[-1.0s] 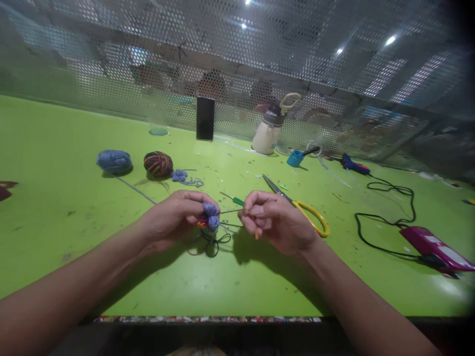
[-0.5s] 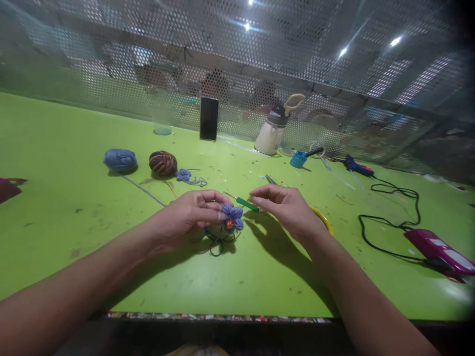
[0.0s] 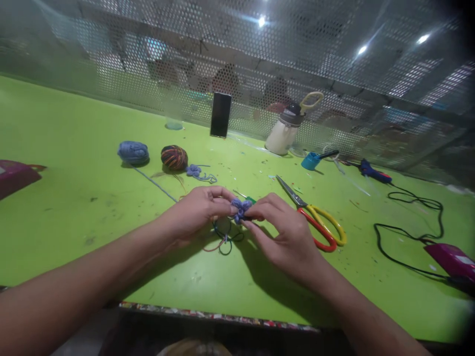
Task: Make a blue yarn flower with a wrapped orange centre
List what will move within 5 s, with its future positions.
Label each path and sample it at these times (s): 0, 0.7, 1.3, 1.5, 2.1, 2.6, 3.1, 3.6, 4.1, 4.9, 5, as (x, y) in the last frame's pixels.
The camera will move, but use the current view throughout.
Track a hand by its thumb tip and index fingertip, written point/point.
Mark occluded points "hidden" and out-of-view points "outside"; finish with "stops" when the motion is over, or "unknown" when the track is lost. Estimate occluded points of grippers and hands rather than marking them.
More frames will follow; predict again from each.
blue yarn flower with orange centre: (241, 210) (240, 208) (244, 216) (241, 216) (243, 219) (247, 224) (247, 227) (242, 214) (246, 221) (247, 225) (249, 226)
green-handled crochet hook: (250, 200) (250, 200) (250, 200) (250, 200) (250, 200) (250, 200) (250, 200) (250, 200) (254, 198) (275, 216) (276, 215)
left hand: (242, 212)/(238, 203) (243, 206)/(237, 202) (252, 219)/(250, 208) (257, 233)/(254, 198) (242, 228)/(246, 230) (253, 234)/(248, 231) (253, 240)/(246, 231) (249, 225)/(241, 215) (248, 224)/(246, 221) (246, 231)/(245, 223) (249, 232)/(247, 224)
right hand: (247, 222)/(243, 221) (251, 216)/(245, 214) (254, 222)/(247, 229) (254, 222)/(252, 230) (259, 231)/(261, 241) (260, 221)/(259, 233) (282, 195)/(271, 193) (271, 194)/(263, 198) (261, 203)/(253, 202) (268, 217)/(271, 222) (269, 217)/(271, 221)

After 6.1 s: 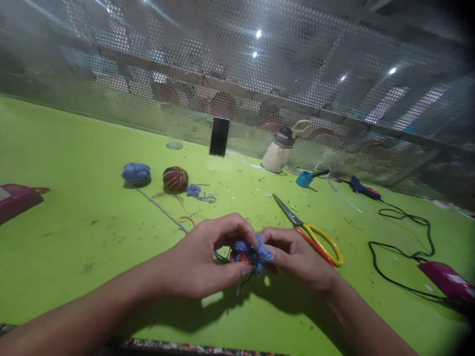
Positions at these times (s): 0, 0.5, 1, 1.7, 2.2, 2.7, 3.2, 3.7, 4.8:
blue yarn flower with orange centre: (252, 255) (253, 255) (261, 268) (264, 280) (262, 284) (261, 280) (262, 273) (261, 272) (260, 265)
left hand: (249, 269)/(254, 251) (249, 261)/(250, 253) (259, 271)/(265, 262) (258, 286)/(266, 274) (258, 290)/(268, 276) (258, 291)/(268, 275) (257, 283)/(266, 265) (256, 281)/(265, 265) (259, 261)/(269, 261)
right hand: (263, 254)/(259, 259) (260, 250)/(263, 264) (268, 254)/(270, 269) (271, 264)/(268, 269) (271, 268)/(268, 270) (272, 279)/(267, 269) (271, 273)/(266, 263) (270, 269)/(268, 261) (268, 266)/(263, 264)

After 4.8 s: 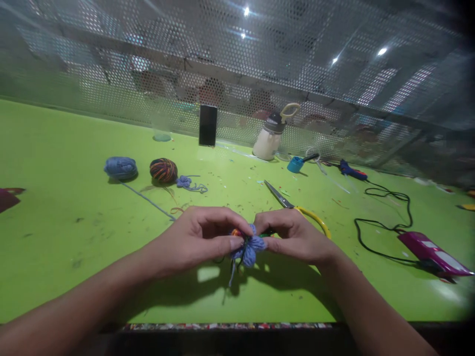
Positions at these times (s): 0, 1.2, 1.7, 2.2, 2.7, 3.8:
blue yarn flower with orange centre: (248, 245) (246, 239) (244, 255) (241, 258) (235, 254) (232, 226)
green-handled crochet hook: (266, 233) hidden (262, 237) (265, 235) (268, 235) (258, 213)
left hand: (247, 242)/(257, 241) (250, 246)/(240, 247) (251, 254)/(238, 254) (247, 259)/(254, 240) (240, 249)/(251, 240) (237, 232)/(233, 221)
right hand: (257, 247)/(253, 246) (253, 239)/(254, 243) (257, 249)/(255, 244) (261, 247)/(259, 239) (268, 238)/(265, 242) (250, 212)/(248, 205)

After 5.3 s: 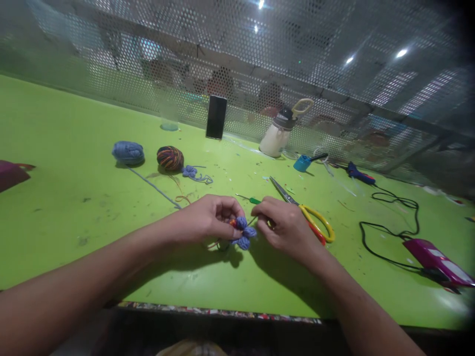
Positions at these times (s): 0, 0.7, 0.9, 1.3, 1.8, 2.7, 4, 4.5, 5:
blue yarn flower with orange centre: (243, 232) (239, 220) (238, 218) (237, 215) (239, 213) (241, 213) (241, 207) (236, 209) (235, 219)
left hand: (244, 240)/(243, 225) (247, 226)/(242, 208) (246, 225)/(243, 208) (243, 216)/(243, 211) (246, 221)/(247, 206) (246, 219)/(244, 208) (240, 212)/(243, 199) (236, 207)/(238, 197) (238, 215)/(240, 208)
right hand: (262, 217)/(254, 222) (246, 219)/(237, 213) (246, 219)/(237, 212) (250, 213)/(246, 209) (253, 214)/(242, 209) (243, 221)/(244, 237) (237, 236)/(226, 197) (244, 217)/(234, 219) (239, 231)/(238, 236)

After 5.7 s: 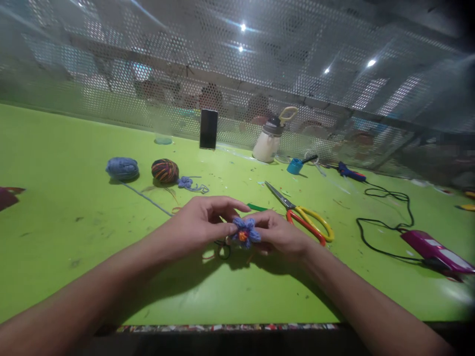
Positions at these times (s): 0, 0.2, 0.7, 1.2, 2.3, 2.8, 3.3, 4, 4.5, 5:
blue yarn flower with orange centre: (244, 232) (248, 240) (235, 226) (233, 222) (233, 227) (234, 226) (234, 224) (237, 216) stops
left hand: (244, 232)/(251, 216) (249, 236)/(255, 222) (239, 222)/(240, 216) (240, 218)/(237, 213) (237, 221)/(242, 215) (238, 220)/(242, 216) (237, 220)/(241, 214) (239, 217)/(242, 208) (242, 215)/(241, 202) (241, 215)/(241, 202)
right hand: (241, 234)/(236, 242) (245, 253)/(244, 253) (248, 217)/(246, 222) (244, 225)/(237, 227) (245, 228)/(235, 220) (244, 223)/(236, 227) (245, 221)/(237, 215) (237, 229)/(234, 205) (242, 224)/(236, 221) (236, 244)/(234, 242)

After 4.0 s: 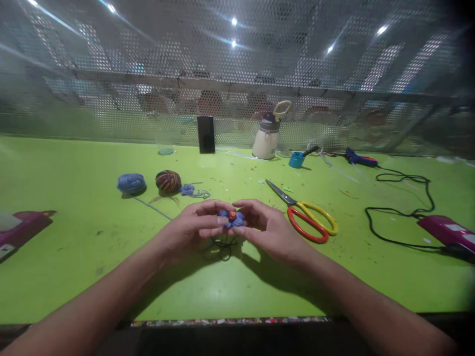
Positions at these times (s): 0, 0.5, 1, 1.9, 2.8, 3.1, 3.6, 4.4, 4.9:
blue yarn flower with orange centre: (232, 219) (232, 220) (232, 220) (225, 229) (226, 230) (224, 229) (228, 244) (224, 245) (228, 254)
left hand: (233, 220)/(236, 211) (235, 218)/(236, 205) (234, 218)/(235, 205) (222, 228)/(225, 223) (223, 232)/(223, 227) (223, 228)/(221, 226) (224, 249)/(239, 238) (234, 230)/(233, 236) (233, 238)/(234, 238)
right hand: (233, 231)/(230, 208) (237, 226)/(234, 223) (233, 245)/(232, 243) (247, 227)/(240, 216) (238, 253)/(239, 256) (245, 239)/(249, 250) (253, 238)/(253, 249) (248, 246)/(246, 252) (238, 239)/(239, 244)

